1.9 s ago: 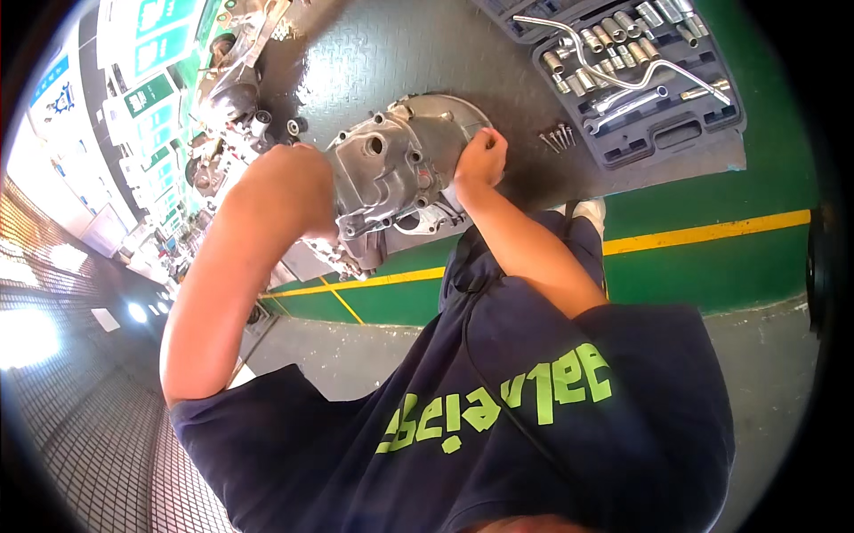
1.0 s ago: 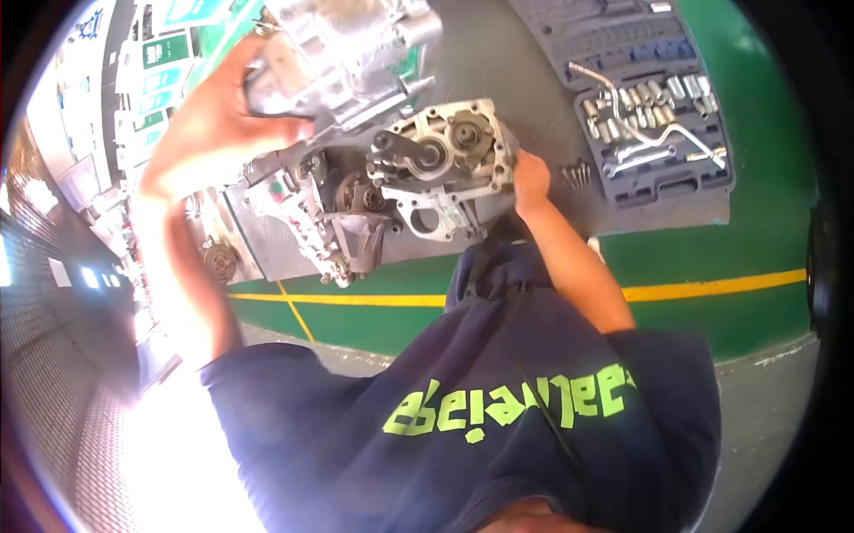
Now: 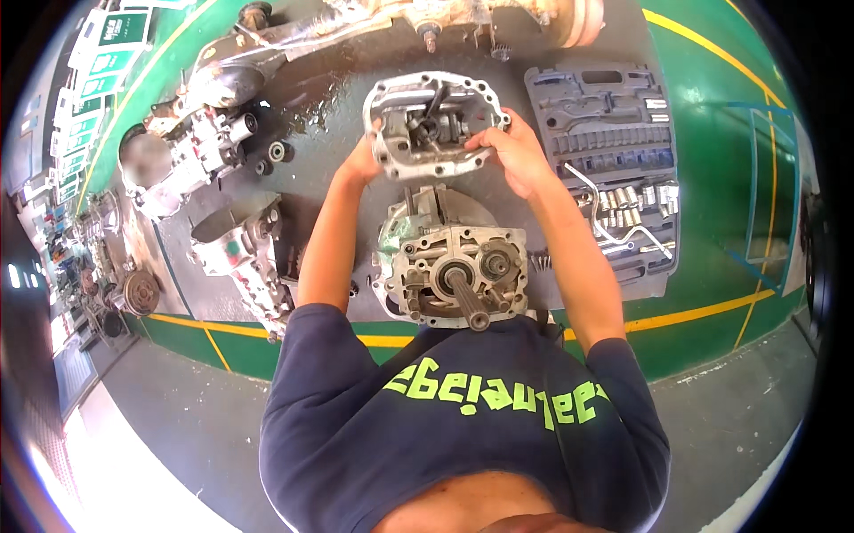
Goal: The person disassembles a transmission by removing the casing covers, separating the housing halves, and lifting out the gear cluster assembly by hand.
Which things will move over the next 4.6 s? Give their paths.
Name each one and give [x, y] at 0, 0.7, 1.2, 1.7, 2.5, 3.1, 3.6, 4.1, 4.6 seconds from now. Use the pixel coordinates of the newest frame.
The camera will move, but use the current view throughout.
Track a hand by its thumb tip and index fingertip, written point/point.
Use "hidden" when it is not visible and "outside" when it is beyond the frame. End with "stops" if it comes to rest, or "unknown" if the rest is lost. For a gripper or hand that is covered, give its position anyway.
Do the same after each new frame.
silver transmission end cover: [434, 124] [452, 114] [456, 104] [462, 112] stops
greenish transmission housing with shaft: [447, 260] [447, 260] [447, 260] [447, 260] [445, 265] [458, 262] [477, 254] [487, 259] [430, 276]
left hand: [395, 158]/[400, 123] [405, 87]/[426, 96] [416, 92]/[414, 85] [406, 286]/[416, 239] [379, 252]/[403, 253] [377, 248]/[402, 252] [391, 221]/[412, 227] [410, 256]/[418, 270] [366, 301]/[374, 318]
right hand: [483, 137]/[486, 115] [488, 123]/[491, 106] [492, 115]/[496, 98] [549, 161]/[551, 151] [494, 287]/[481, 257] [621, 267]/[596, 246] [679, 253]/[659, 237] [667, 268]/[655, 267] [579, 220]/[573, 223]

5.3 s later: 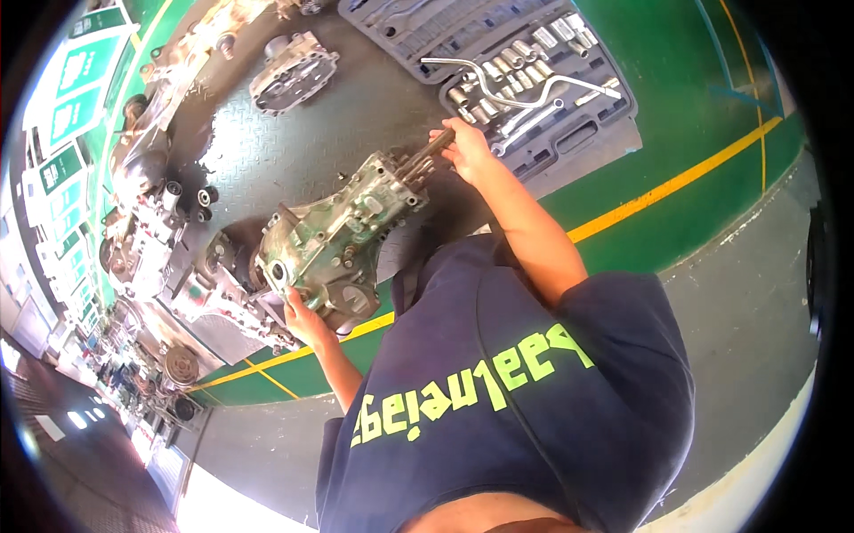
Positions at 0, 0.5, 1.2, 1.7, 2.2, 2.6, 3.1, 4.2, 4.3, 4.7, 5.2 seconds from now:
greenish transmission housing with shaft: [340, 233] [334, 238] [334, 239] [330, 250] [331, 248] [333, 244] [339, 239] stops
chrome socket: hidden hidden [366, 145] hidden hidden hidden hidden [546, 124] [548, 128] [545, 128] [549, 121]
left hand: [286, 289]/[302, 291] [285, 291]/[299, 295] [296, 278]/[304, 290] [301, 277]/[305, 280] [306, 275]/[311, 279] [307, 276]/[313, 279] [307, 275]/[311, 278] [365, 166]/[363, 157] [365, 168]/[359, 159] [355, 173]/[350, 175] [357, 165]/[342, 179]
right hand: [446, 122]/[441, 127] [515, 90]/[508, 74] [393, 132]/[365, 118] [363, 171]/[359, 155] [376, 156]/[366, 150] [374, 162]/[364, 146] [353, 155]/[370, 135] [541, 122]/[551, 112] [544, 124]/[556, 118] [539, 123]/[548, 117] [545, 120]/[552, 107]

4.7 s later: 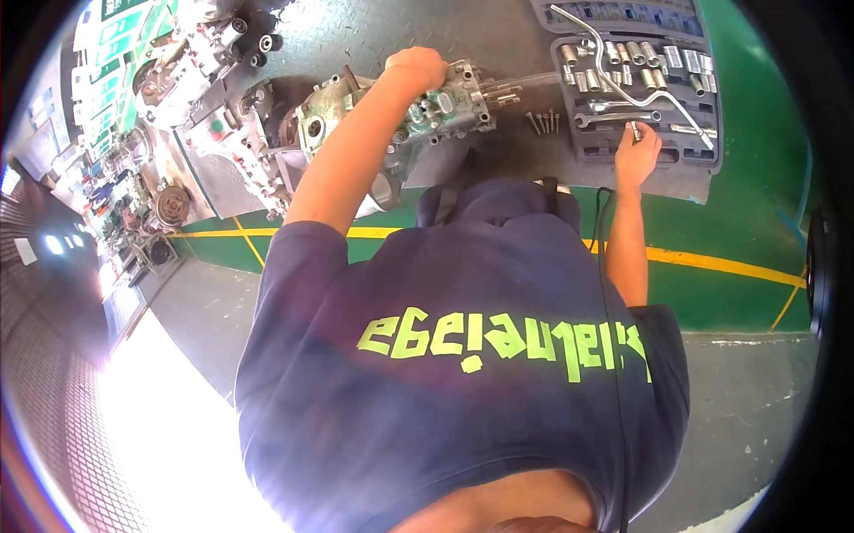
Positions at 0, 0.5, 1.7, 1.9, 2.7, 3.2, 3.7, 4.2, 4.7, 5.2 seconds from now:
left hand: [436, 72]/[429, 73] [442, 66]/[420, 73] [465, 65]/[461, 61] [461, 67]/[454, 66] [458, 62]/[443, 71] [460, 64]/[443, 70] [460, 60]/[444, 64] [459, 70]/[454, 66] [451, 60]/[438, 58] [441, 59]/[434, 55]
right hand: [630, 125]/[640, 125] [637, 125]/[648, 119] [475, 131]/[477, 123] [472, 138]/[472, 131] [471, 141]/[470, 138] [475, 139]/[475, 136] [469, 138]/[468, 135] [473, 140]/[472, 137] [469, 134]/[469, 132] [467, 133]/[470, 131]

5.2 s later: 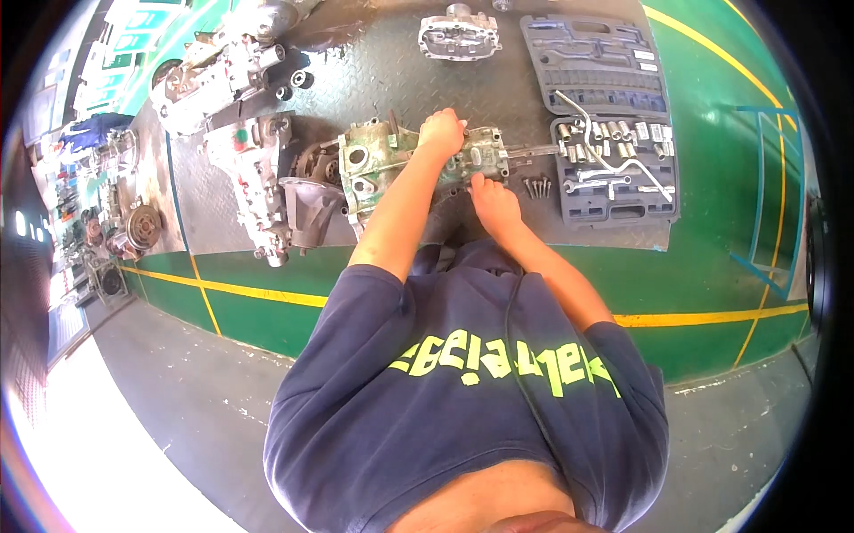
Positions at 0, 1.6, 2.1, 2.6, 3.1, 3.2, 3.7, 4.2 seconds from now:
dark steel bolts: hidden [538, 186] [537, 187] [553, 220] [627, 248] [626, 239] [537, 208] [545, 212]
right hand: [478, 192]/[481, 190] [540, 191]/[541, 183] [542, 194]/[543, 183] [551, 223]/[554, 214] [622, 243]/[627, 240] [617, 236]/[625, 231] [535, 218]/[538, 206] [549, 220]/[554, 212]

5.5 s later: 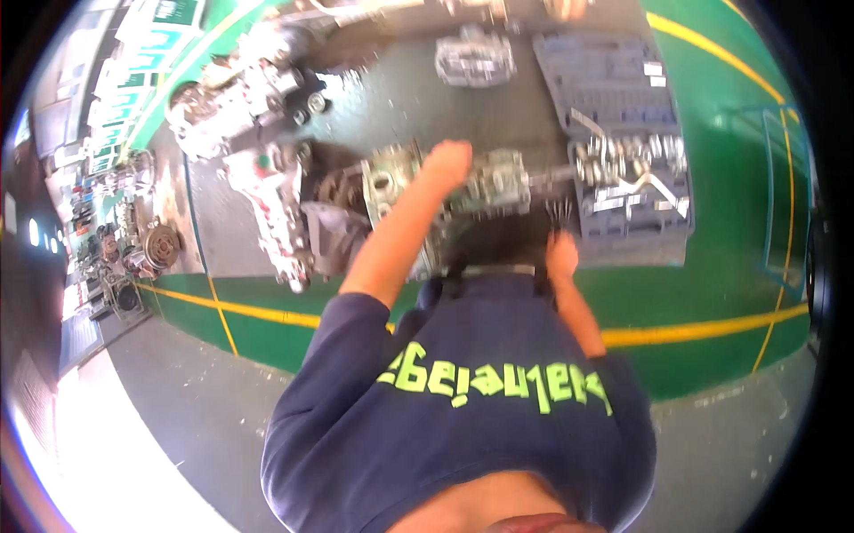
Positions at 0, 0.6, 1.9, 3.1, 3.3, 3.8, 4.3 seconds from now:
left hand: [467, 165]/[464, 162] [480, 161]/[469, 159] [437, 225]/[433, 216] [395, 227]/[379, 217] stops
right hand: [553, 235]/[560, 238] [572, 245]/[578, 254] [571, 239]/[575, 238] [455, 224]/[458, 218] [454, 226]/[458, 219] [453, 233]/[446, 226] [447, 234]/[443, 227]

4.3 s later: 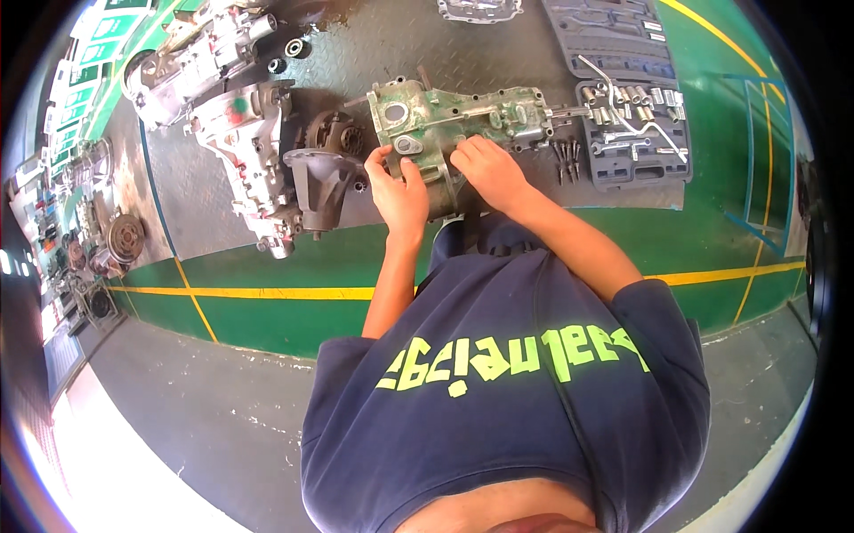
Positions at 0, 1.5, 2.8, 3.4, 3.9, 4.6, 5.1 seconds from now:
long steel bolt: hidden hidden hidden hidden hidden [600, 168] [574, 174]
right hand: [465, 166]/[461, 159] [471, 160]/[470, 151] [474, 161]/[469, 154] [469, 158]/[470, 154] [472, 163]/[465, 156] [609, 155]/[618, 150] [573, 170]/[574, 166]

